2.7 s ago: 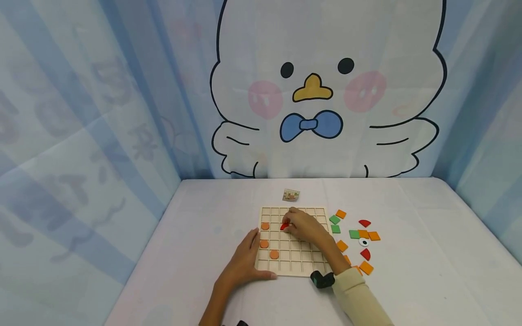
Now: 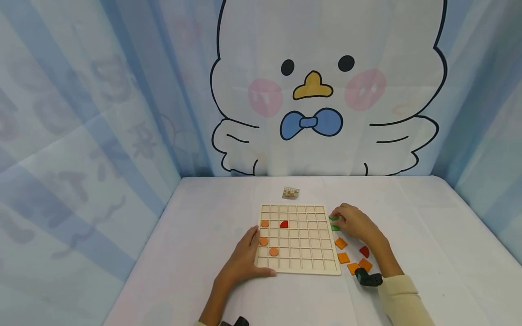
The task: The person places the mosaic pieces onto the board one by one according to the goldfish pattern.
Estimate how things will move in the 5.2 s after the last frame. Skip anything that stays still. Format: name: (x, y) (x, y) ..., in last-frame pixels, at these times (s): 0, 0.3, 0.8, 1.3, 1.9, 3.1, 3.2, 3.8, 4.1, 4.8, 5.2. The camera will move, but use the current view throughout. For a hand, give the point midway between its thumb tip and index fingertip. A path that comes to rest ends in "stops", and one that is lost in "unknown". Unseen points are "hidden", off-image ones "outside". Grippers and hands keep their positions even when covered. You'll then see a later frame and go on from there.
orange square tile: (340, 212) (340, 212) (341, 212) (340, 213) (340, 212) (341, 213) (338, 213) (311, 225) (300, 230) (285, 239) (284, 240)
right hand: (332, 220) (341, 223) (341, 214) (340, 213) (339, 211) (340, 213) (337, 214) (311, 224) (299, 229) (285, 239) (285, 240)

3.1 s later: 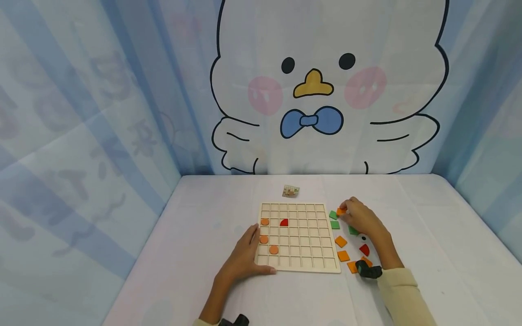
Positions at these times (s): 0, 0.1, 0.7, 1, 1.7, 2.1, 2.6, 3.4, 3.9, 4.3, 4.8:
orange square tile: (341, 212) (338, 212) (311, 223) (300, 228) (285, 238) stops
right hand: (340, 212) (337, 212) (311, 222) (299, 227) (285, 237) stops

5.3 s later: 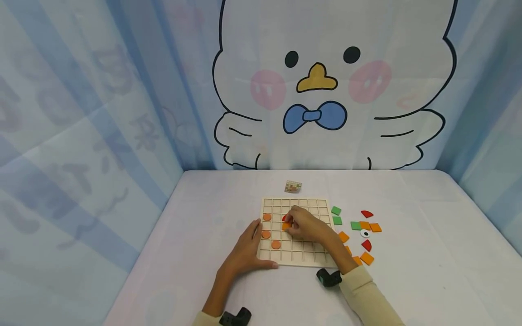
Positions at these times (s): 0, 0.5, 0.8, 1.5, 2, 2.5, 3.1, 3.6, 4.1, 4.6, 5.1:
white round eye tile: (365, 234) (365, 234) (365, 234) (365, 234) (365, 234) (366, 234) (363, 231) (360, 231) (360, 231) (350, 229) (325, 230)
right hand: (287, 225) (286, 225) (295, 221) (337, 219) (359, 228) (365, 235) (361, 233) (360, 232) (360, 233) (349, 230) (326, 230)

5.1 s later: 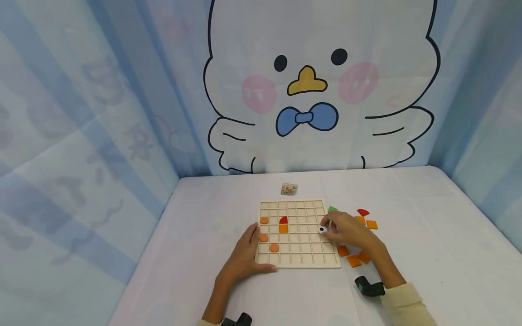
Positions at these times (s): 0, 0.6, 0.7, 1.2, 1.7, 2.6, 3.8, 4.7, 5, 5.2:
white round eye tile: (322, 230) (300, 235) (297, 235) (285, 237) stops
red quarter-circle tile: (364, 244) (364, 244) (364, 244) (364, 244) (364, 244) (364, 244) (363, 241) (354, 234) stops
right hand: (323, 231) (300, 233) (298, 234) (287, 235) (285, 236) (300, 231) (360, 241) (352, 236) stops

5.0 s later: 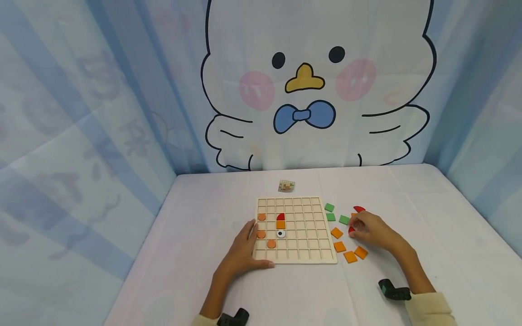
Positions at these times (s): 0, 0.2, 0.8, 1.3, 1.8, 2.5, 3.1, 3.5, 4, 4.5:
red quarter-circle tile: (352, 230) (351, 230) (350, 230) (346, 227) (334, 226) (310, 229) (289, 239) (283, 242) stops
right hand: (350, 231) (348, 231) (350, 232) (347, 229) (335, 228) (311, 231) (290, 240) (284, 242) stops

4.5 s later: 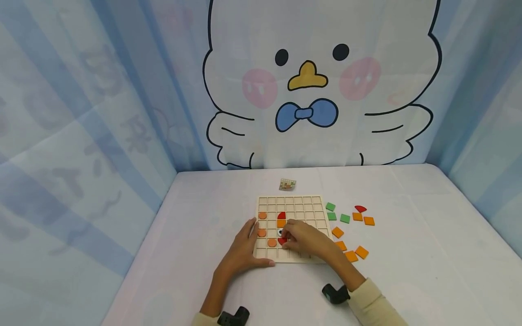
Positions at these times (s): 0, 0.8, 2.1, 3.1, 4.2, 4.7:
orange square tile: (338, 232) (338, 232) hidden (338, 230) (317, 221) (303, 221)
right hand: (283, 241) (285, 241) (331, 226) (337, 230) (315, 222) (303, 221)

